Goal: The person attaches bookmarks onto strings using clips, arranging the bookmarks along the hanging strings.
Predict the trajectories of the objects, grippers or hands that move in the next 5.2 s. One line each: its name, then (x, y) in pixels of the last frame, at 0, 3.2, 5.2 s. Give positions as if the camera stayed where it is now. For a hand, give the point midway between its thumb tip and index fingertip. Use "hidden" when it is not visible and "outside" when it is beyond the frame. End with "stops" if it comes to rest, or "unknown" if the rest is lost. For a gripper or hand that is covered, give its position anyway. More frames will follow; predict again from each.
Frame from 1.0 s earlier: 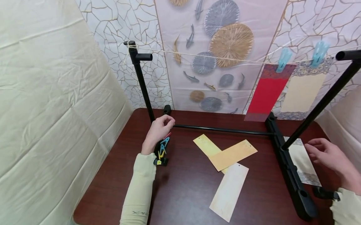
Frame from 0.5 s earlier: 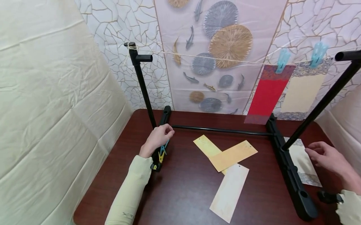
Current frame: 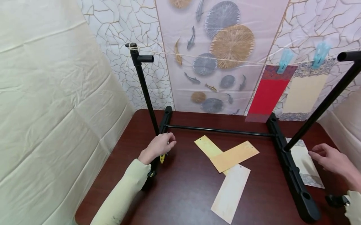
cream bookmark with blue patterned ends: (305, 163) (330, 157) hidden
yellow clip: (162, 159) (172, 148) (191, 118)
left hand: (179, 142) (177, 149) (197, 119)
right hand: (314, 152) (336, 155) unknown

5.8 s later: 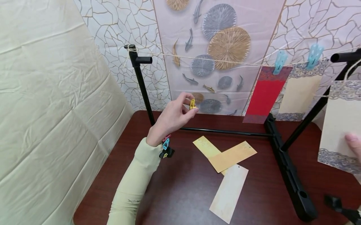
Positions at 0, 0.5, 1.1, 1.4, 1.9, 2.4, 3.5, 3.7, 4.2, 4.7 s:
cream bookmark with blue patterned ends: hidden hidden (274, 121) (258, 116) (244, 106) (242, 100) (238, 99) (237, 99) (237, 98) (240, 98)
yellow clip: (193, 104) (196, 94) (209, 79) (217, 66) (231, 51) (243, 46) (251, 53) (249, 55) (251, 53) (250, 60)
left hand: (199, 106) (203, 94) (215, 80) (224, 68) (238, 51) (248, 44) (256, 47) (256, 49) (257, 47) (257, 54)

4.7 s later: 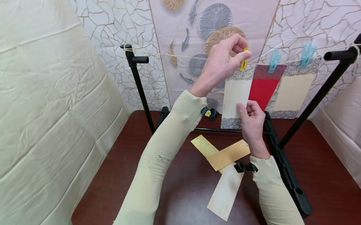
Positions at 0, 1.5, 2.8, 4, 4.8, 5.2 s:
left hand: (252, 53) (242, 58) (206, 83) (181, 130) (172, 146) (172, 150)
right hand: (241, 103) (247, 114) (247, 130) (242, 156) (243, 166) (243, 167)

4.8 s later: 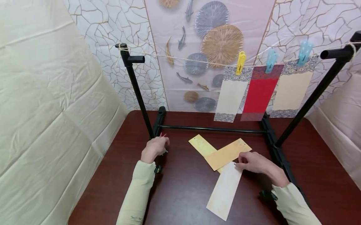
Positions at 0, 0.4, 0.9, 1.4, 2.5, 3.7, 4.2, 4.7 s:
pale pinkish-white bookmark: (225, 190) (225, 190) (225, 190) (223, 190) (227, 188) (225, 165) (222, 157) (219, 145)
light blue clip: hidden (167, 150) (167, 149) (168, 148) (186, 143) (197, 130) (199, 120) (201, 107)
left hand: (170, 147) (170, 150) (170, 151) (171, 150) (190, 143) (201, 131) (204, 121) (206, 108)
right hand: (241, 165) (241, 166) (240, 167) (241, 168) (246, 166) (237, 148) (233, 141) (232, 132)

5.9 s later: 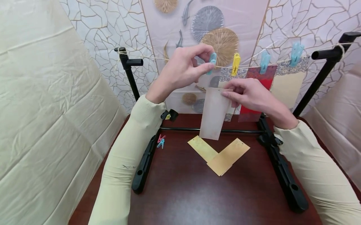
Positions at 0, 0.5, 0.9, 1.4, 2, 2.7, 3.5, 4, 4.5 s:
pale pinkish-white bookmark: (214, 114) (212, 107) (209, 101) (206, 99) (207, 96) (208, 94) (207, 92) (205, 93) (202, 96)
light blue clip: (212, 63) (214, 52) (215, 52) (215, 55) (214, 59) (214, 58) (212, 61) (210, 61) (211, 64)
left hand: (216, 63) (218, 51) (219, 51) (220, 54) (220, 55) (217, 56) (216, 58) (215, 58) (216, 62)
right hand: (224, 96) (221, 86) (221, 80) (219, 75) (219, 73) (218, 74) (218, 70) stops

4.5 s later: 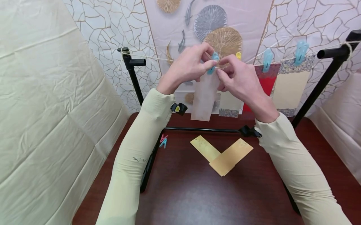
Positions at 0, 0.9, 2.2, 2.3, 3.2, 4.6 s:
left hand: (219, 62) (212, 61) (187, 98) (185, 102) (174, 126) (171, 145)
right hand: (220, 69) (231, 97) (240, 129) (240, 129) (242, 135) (243, 143)

